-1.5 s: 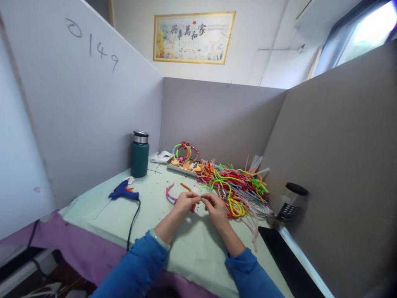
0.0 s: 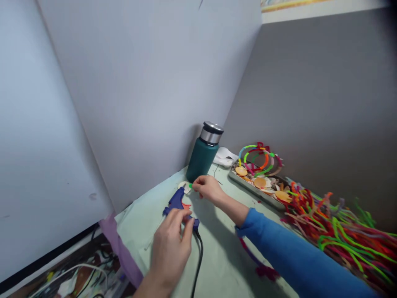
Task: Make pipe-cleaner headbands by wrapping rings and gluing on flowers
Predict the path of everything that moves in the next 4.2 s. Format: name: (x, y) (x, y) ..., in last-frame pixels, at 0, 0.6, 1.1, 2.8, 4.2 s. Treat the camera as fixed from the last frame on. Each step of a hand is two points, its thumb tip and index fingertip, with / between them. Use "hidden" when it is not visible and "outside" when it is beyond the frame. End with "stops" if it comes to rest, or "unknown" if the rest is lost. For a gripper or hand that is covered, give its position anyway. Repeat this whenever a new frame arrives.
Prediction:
multicolored pipe-cleaner headband with magenta flower: (257, 263) (257, 263) (257, 263) hidden (307, 290)
small green pipe-cleaner leaf: (190, 186) (186, 185) hidden outside (330, 292)
left hand: (190, 219)/(192, 215) (173, 218)/(178, 213) (174, 216)/(177, 212) unknown
right hand: (194, 187)/(194, 189) (190, 186)/(189, 187) (191, 185)/(191, 186) outside (338, 296)/outside

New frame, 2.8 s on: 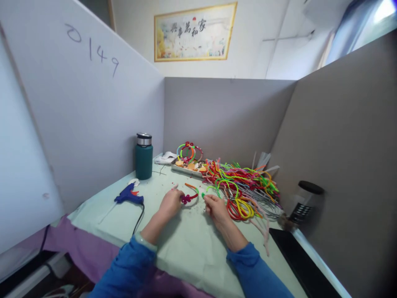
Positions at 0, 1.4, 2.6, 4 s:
multicolored pipe-cleaner headband with magenta flower: hidden (193, 196) (195, 197) (190, 180)
small green pipe-cleaner leaf: (203, 196) (200, 192) hidden (192, 172)
right hand: (203, 196)/(205, 200) (202, 191)/(204, 195) (201, 190)/(202, 194) (193, 200)/(189, 196)

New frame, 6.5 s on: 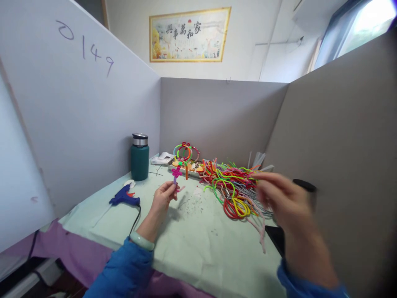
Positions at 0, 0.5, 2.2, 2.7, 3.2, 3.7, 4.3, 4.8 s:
multicolored pipe-cleaner headband with magenta flower: (177, 173) (182, 175) (196, 179) (190, 182) (186, 190) (182, 194) (176, 195) (176, 195)
small green pipe-cleaner leaf: (181, 164) (185, 167) (202, 172) (195, 178) (191, 189) (187, 191) hidden hidden
orange pipe cleaner: hidden hidden hidden hidden hidden (237, 143) (208, 193) (215, 197)
left hand: (177, 186)/(177, 186) (180, 187)/(179, 186) (187, 187)/(187, 187) (179, 193)/(182, 193) (172, 202)/(180, 201) (177, 198)/(181, 196) (205, 198)/(203, 208) (208, 205)/(208, 212)
right hand: (247, 186)/(240, 183) (230, 204)/(229, 205) (232, 188)/(231, 191) unknown

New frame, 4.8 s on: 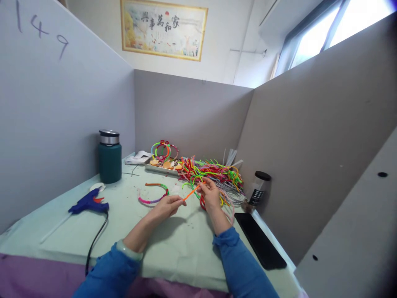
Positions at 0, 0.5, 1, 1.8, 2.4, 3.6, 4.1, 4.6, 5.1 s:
orange pipe cleaner: (192, 193) (198, 193) (195, 218) (178, 183) (177, 182) (187, 187) (186, 188) (175, 181) (174, 188)
scissors with red and yellow handles: (204, 201) (204, 201) (204, 201) (206, 200) (211, 198) (191, 207) stops
left hand: (184, 201)/(185, 207) (187, 207)/(187, 213) (178, 195)/(183, 188) (179, 198)/(179, 201) (178, 192)/(180, 195) (180, 194)/(182, 199) (179, 197)/(180, 201) (178, 195)/(180, 200) (178, 191)/(178, 197)
right hand: (201, 183)/(203, 178) (206, 183)/(211, 175) (186, 197)/(185, 193) (206, 198)/(210, 194) (216, 193)/(218, 187) (184, 205)/(181, 201) (182, 207)/(183, 206) (182, 207)/(185, 210) (182, 205)/(183, 206)

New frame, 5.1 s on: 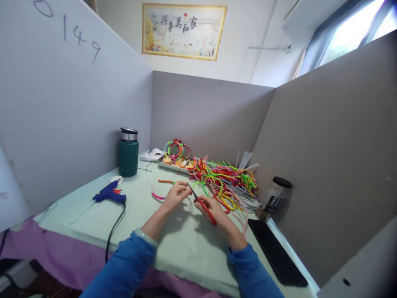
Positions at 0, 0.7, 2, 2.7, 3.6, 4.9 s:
orange pipe cleaner: (187, 186) (192, 193) (189, 193) (189, 197) (189, 194) (190, 197)
scissors with red and yellow handles: (203, 207) (205, 207) (225, 201) stops
right hand: (195, 204)/(195, 205) (202, 197)/(197, 210) (193, 194)/(191, 193) (193, 198)/(191, 199) (191, 194)/(190, 195) (193, 198)/(194, 199)

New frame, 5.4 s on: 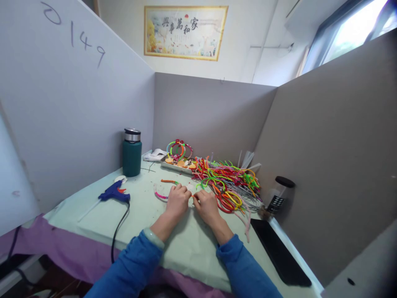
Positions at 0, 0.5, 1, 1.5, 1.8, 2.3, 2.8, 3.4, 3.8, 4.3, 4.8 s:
right hand: (195, 197)/(194, 200) (195, 191)/(192, 192) (196, 197)/(195, 199) (195, 191)/(194, 194) (196, 194)/(194, 192) (196, 196)/(195, 198) (196, 192)/(193, 192) (196, 195)/(195, 198) stops

